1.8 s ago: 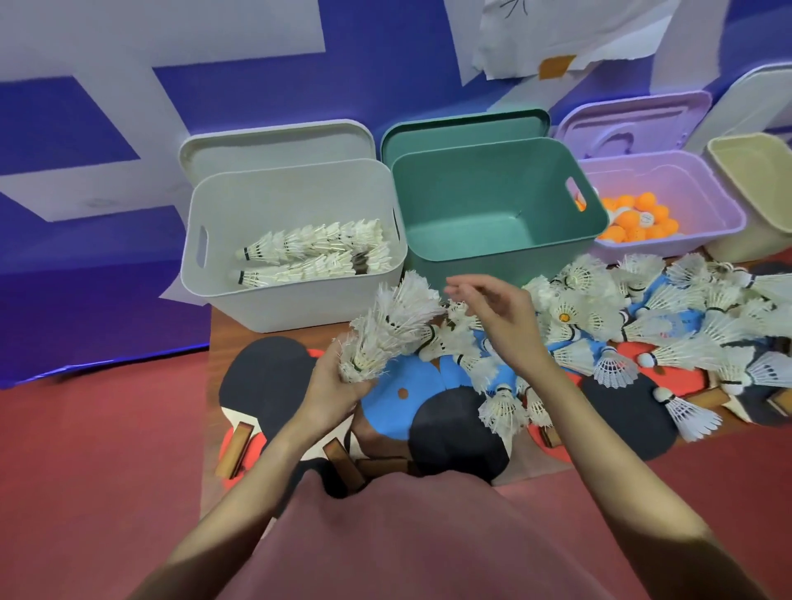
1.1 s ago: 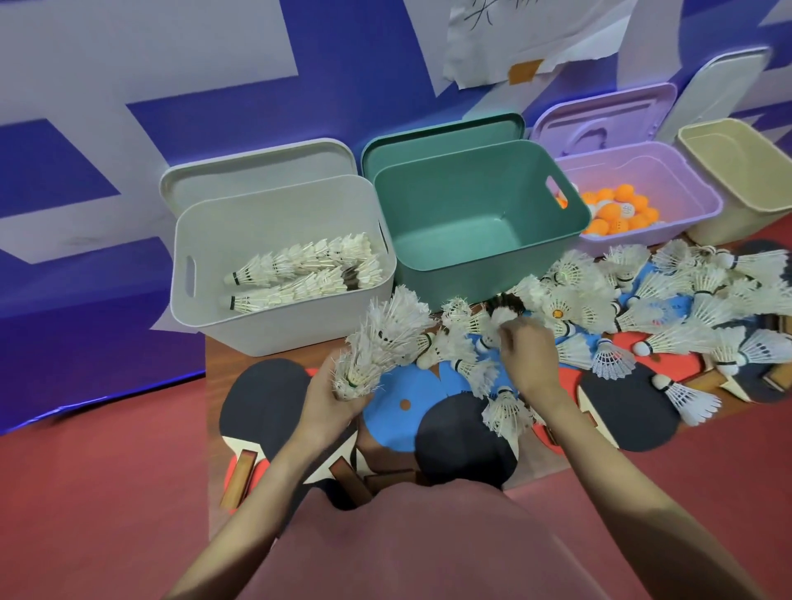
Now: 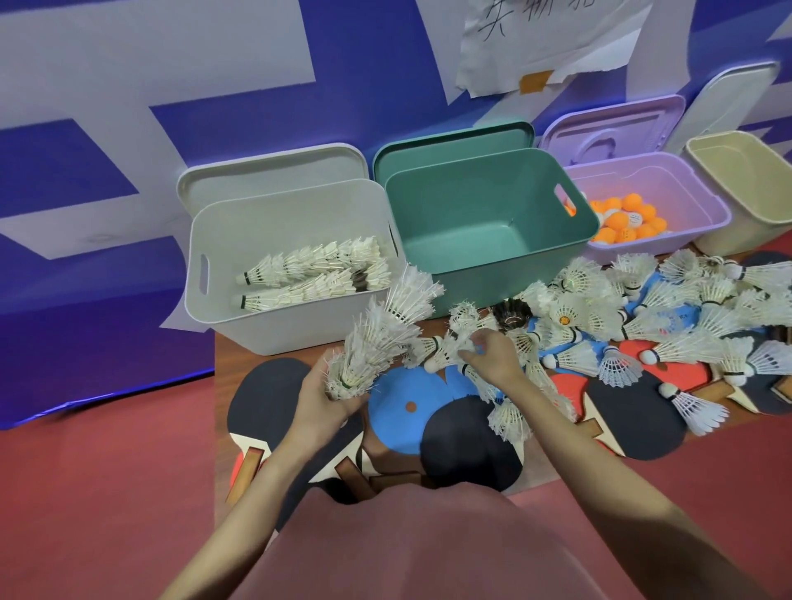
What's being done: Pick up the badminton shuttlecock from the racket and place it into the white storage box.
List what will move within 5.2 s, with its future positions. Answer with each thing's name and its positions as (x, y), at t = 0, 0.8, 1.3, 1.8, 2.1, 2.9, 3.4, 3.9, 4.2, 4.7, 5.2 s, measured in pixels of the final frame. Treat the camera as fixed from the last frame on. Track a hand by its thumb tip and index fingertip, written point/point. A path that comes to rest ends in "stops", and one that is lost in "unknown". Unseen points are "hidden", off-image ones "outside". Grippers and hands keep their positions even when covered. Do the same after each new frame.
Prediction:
stack of white shuttlecocks: (381, 334) (371, 342) (333, 228) (316, 231) (316, 239) (311, 239) stops
stack of mostly white shuttlecocks: (421, 350) (421, 350) (421, 350) (421, 350) (421, 350) (421, 350) (421, 350) (421, 350) (421, 350) (415, 348) (422, 368)
white feather shuttlecock: (450, 350) (474, 266) (394, 198) hidden hidden hidden hidden hidden hidden hidden hidden
left hand: (372, 398)/(361, 356) (349, 402)/(343, 364) (277, 292)/(278, 246) (273, 266)/(271, 246) (258, 255)/(265, 237) (298, 247)/(287, 233) (284, 253)/(287, 242) (292, 262)/(286, 237) (342, 333)/(345, 315) (374, 393)/(371, 370) (408, 408)/(395, 377)
right hand: (459, 353)/(473, 343) (484, 272)/(492, 262) (390, 218)/(396, 183) (359, 223)/(355, 199) (367, 228)/(359, 210) (370, 237)/(349, 219) (356, 252)/(345, 219) (391, 251)/(387, 224) (469, 333)/(464, 311) (446, 368)/(407, 342) (448, 374)/(441, 373)

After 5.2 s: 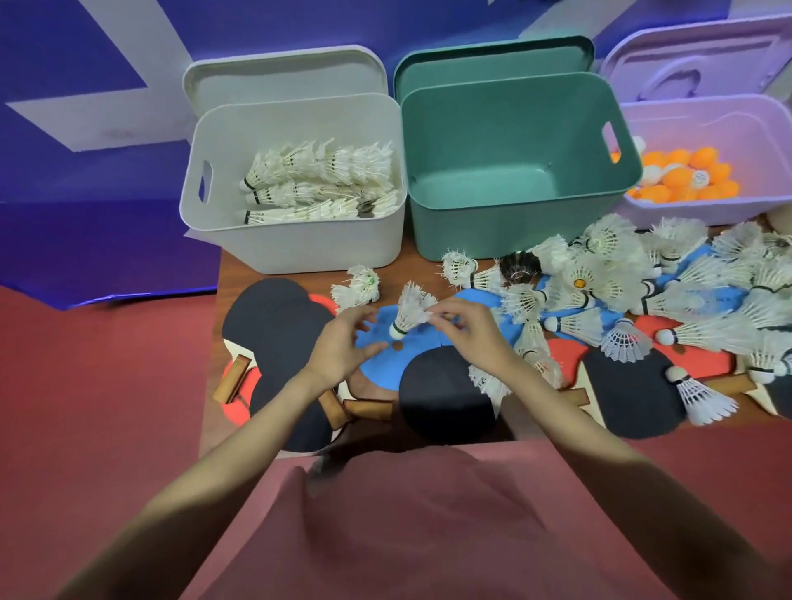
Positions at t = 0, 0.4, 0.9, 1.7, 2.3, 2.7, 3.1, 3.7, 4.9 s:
stack of mostly white shuttlecocks: (411, 309) (405, 339) (377, 344) (403, 347) (425, 338) (448, 340) (444, 333) (463, 343) (468, 346)
white feather shuttlecock: (474, 317) (474, 317) (447, 308) hidden hidden hidden hidden hidden hidden
white feather shuttlecock: (490, 382) (490, 382) (490, 382) (489, 372) (470, 322) hidden hidden hidden hidden
white feather shuttlecock: (544, 369) (544, 369) (544, 369) hidden hidden hidden (560, 375) (499, 346) hidden
white feather shuttlecock: (532, 339) (532, 339) (532, 339) (532, 339) (532, 339) (532, 339) (532, 339) hidden (523, 313)
left hand: (385, 344)/(379, 312) (397, 364)/(398, 347) (365, 367)/(367, 348) (388, 371)/(393, 338) (416, 362)/(422, 331) (450, 371)/(444, 323) (448, 362)/(440, 321) (471, 368)/(466, 335) (475, 373)/(461, 346)
right hand: (431, 317)/(425, 315) (453, 348)/(457, 320) (461, 311)/(460, 299) (489, 362)/(500, 337) (482, 317)/(486, 328) (511, 324)/(514, 327) (582, 385)/(576, 365) (512, 338)/(525, 354) (561, 322)/(563, 338)

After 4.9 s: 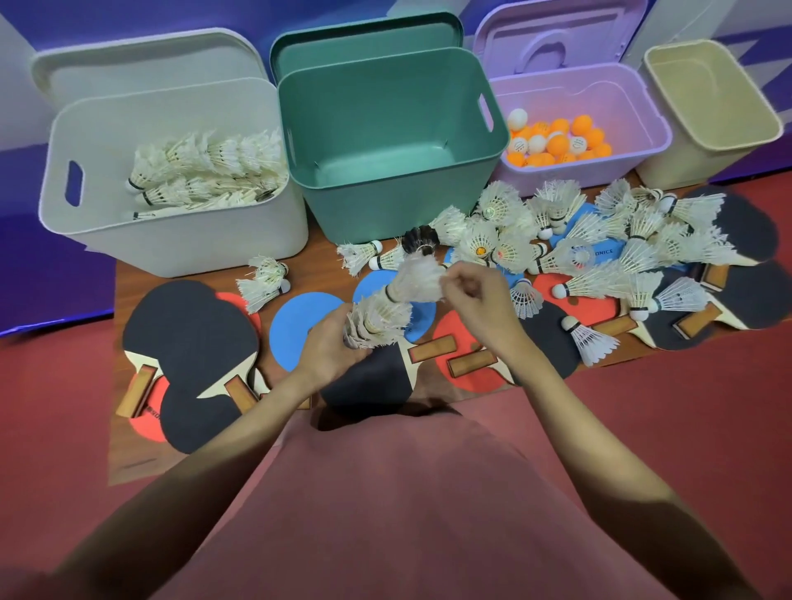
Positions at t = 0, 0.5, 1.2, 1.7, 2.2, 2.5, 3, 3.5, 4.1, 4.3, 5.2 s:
stack of mostly white shuttlecocks: (376, 322) (373, 304) (355, 298) (368, 295) (356, 271) (342, 263) (339, 262) (344, 262) (342, 244) (340, 249) (349, 233)
black feather shuttlecock: (420, 240) (420, 240) (420, 240) (420, 240) (420, 240) (417, 241) (402, 174) (359, 218) (362, 210) stops
white feather shuttlecock: (416, 281) (396, 292) hidden hidden hidden hidden hidden hidden hidden hidden hidden
white feather shuttlecock: hidden (471, 257) (438, 249) (393, 270) hidden hidden hidden hidden hidden hidden hidden
white feather shuttlecock: (449, 226) (449, 226) (449, 226) (449, 226) (449, 226) (449, 226) (449, 226) (449, 226) (439, 224) (429, 232) (375, 188)
left hand: (377, 345)/(365, 322) (365, 335)/(353, 305) (347, 334)/(335, 304) (362, 331)/(350, 298) (363, 314)/(342, 282) (351, 301)/(329, 271) (346, 301)/(326, 274) (358, 299)/(343, 264) (352, 289)/(336, 249) (345, 293)/(330, 259) (347, 287)/(334, 259)
right hand: (442, 283)/(444, 298) (431, 269)/(426, 289) (455, 252)/(470, 266) (408, 269)/(425, 281) (411, 218)/(404, 233) (436, 261)/(416, 237) (411, 199)/(400, 191) (368, 238)/(355, 233) (429, 233)/(448, 226) (439, 226)/(438, 228) (421, 178)/(412, 158)

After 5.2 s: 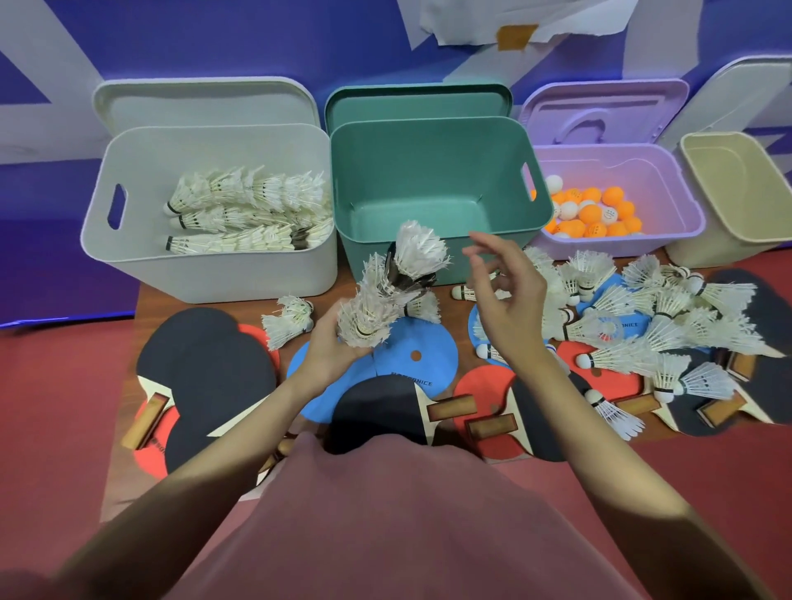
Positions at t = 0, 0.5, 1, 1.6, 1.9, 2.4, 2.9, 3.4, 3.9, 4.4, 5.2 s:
stack of mostly white shuttlecocks: (386, 288) (342, 293) (340, 303) (307, 306) (279, 298) (243, 315) (232, 313) (192, 255) (221, 179) (253, 219) (247, 226)
black feather shuttlecock: (403, 268) (358, 273) (355, 285) (324, 282) (291, 279) (254, 295) (246, 293) (210, 239) (239, 174) (278, 217) (275, 226)
white feather shuttlecock: (418, 249) (367, 251) (365, 263) hidden hidden hidden hidden hidden hidden hidden hidden
white feather shuttlecock: (423, 306) (417, 304) (431, 230) (304, 259) (301, 250) (266, 267) (258, 269) hidden hidden hidden hidden
white feather shuttlecock: hidden (387, 303) (387, 303) (387, 303) (387, 303) (388, 307) (317, 224) (279, 201) (292, 166) hidden hidden
left hand: (377, 343)/(367, 312) (340, 350)/(326, 316) (339, 361)/(323, 327) (311, 377)/(295, 336) (274, 370)/(258, 331) (230, 384)/(215, 345) (217, 381)/(200, 340) (170, 326)/(143, 283) (151, 205)/(167, 172) (200, 228)/(207, 208) (197, 219)/(206, 195)
right hand: (475, 256)/(470, 237) (423, 318)/(436, 324) (454, 246)/(452, 248) (344, 265)/(328, 244) (376, 259)/(365, 252) (396, 310)/(403, 307) (320, 226)/(320, 235) (290, 208)/(271, 187) (268, 173)/(284, 177) (309, 207)/(316, 199) (312, 215)/(306, 212)

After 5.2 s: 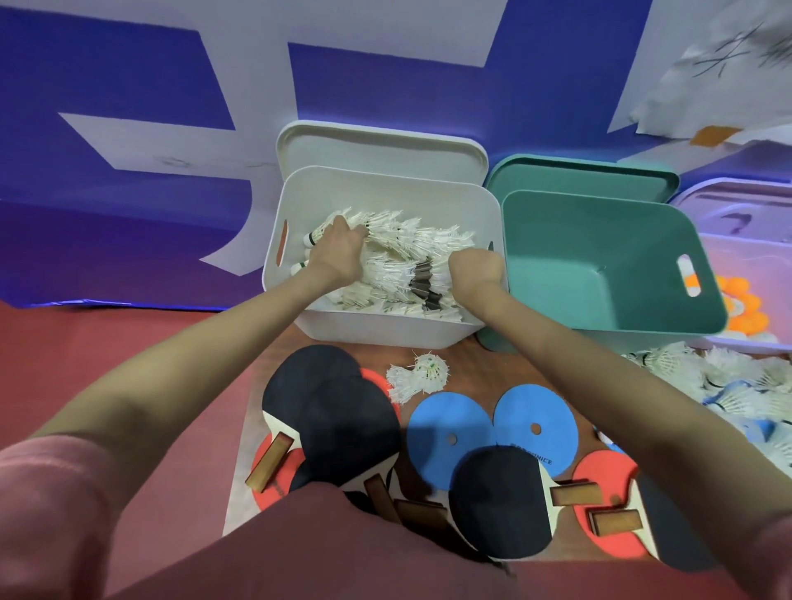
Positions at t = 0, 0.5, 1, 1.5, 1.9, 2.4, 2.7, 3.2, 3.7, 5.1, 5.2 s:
stack of white shuttlecocks: hidden hidden (648, 449) (648, 449) (650, 446) (651, 448) (648, 449) (649, 442) (618, 424) (606, 404) (611, 403)
white feather shuttlecock: hidden hidden hidden (685, 419) (678, 416) (720, 416) (691, 450) hidden hidden hidden hidden
white feather shuttlecock: hidden hidden hidden (677, 362) (677, 362) (677, 362) (677, 362) (677, 362) (712, 359) hidden hidden
white shuttlecock with orange center: hidden (641, 393) (641, 393) (641, 393) (641, 393) (641, 393) (641, 393) (641, 393) (641, 393) (688, 380) (675, 394)
left hand: (350, 263)/(358, 238) (418, 323)/(422, 292) (496, 440)/(504, 412) (624, 457)/(629, 429) (630, 452)/(633, 425) (648, 460)/(639, 438) (644, 463)/(638, 442) (658, 467)/(624, 440) (617, 448)/(597, 423) (596, 438)/(581, 408) (603, 436)/(589, 405)
right hand: (472, 279)/(461, 273) (526, 316)/(537, 290) (608, 489)/(617, 461) (712, 452)/(689, 416) (705, 441)/(681, 416) (737, 428)/(723, 434) (710, 459)/(706, 463) (698, 402)/(690, 380) (728, 380)/(717, 378) (735, 380)/(727, 388) (714, 392)/(715, 398)

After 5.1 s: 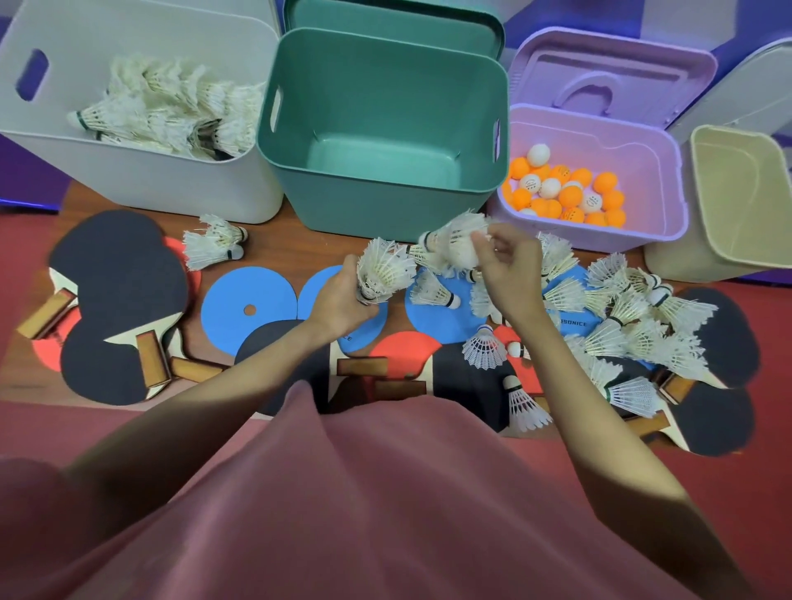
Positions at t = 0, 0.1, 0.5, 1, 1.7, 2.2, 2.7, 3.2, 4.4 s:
stack of white shuttlecocks: (384, 271) (388, 270) (401, 269) (375, 273) (402, 269) (397, 254) (387, 269) (389, 271) (427, 268)
white shuttlecock with orange center: (454, 241) (439, 256) (417, 261) (376, 274) hidden hidden hidden hidden hidden
white feather shuttlecock: (433, 291) (433, 291) (433, 291) (428, 291) (424, 260) hidden hidden hidden hidden
white feather shuttlecock: hidden hidden hidden hidden (501, 263) (494, 262) (487, 242) (408, 248) hidden
left hand: (372, 305)/(362, 275) (378, 303)/(369, 272) (394, 304)/(380, 273) (369, 303)/(356, 272) (388, 298)/(395, 259) (410, 298)/(393, 255) (380, 303)/(378, 265) (392, 310)/(383, 275) (408, 308)/(408, 270)
right hand: (478, 232)/(471, 242) (457, 245)/(454, 250) (440, 240)/(438, 254) (436, 287)/(447, 295) (444, 263)/(438, 260) (496, 274)/(503, 268) (486, 257)/(491, 269) (415, 274)/(416, 255) (482, 250)/(487, 263)

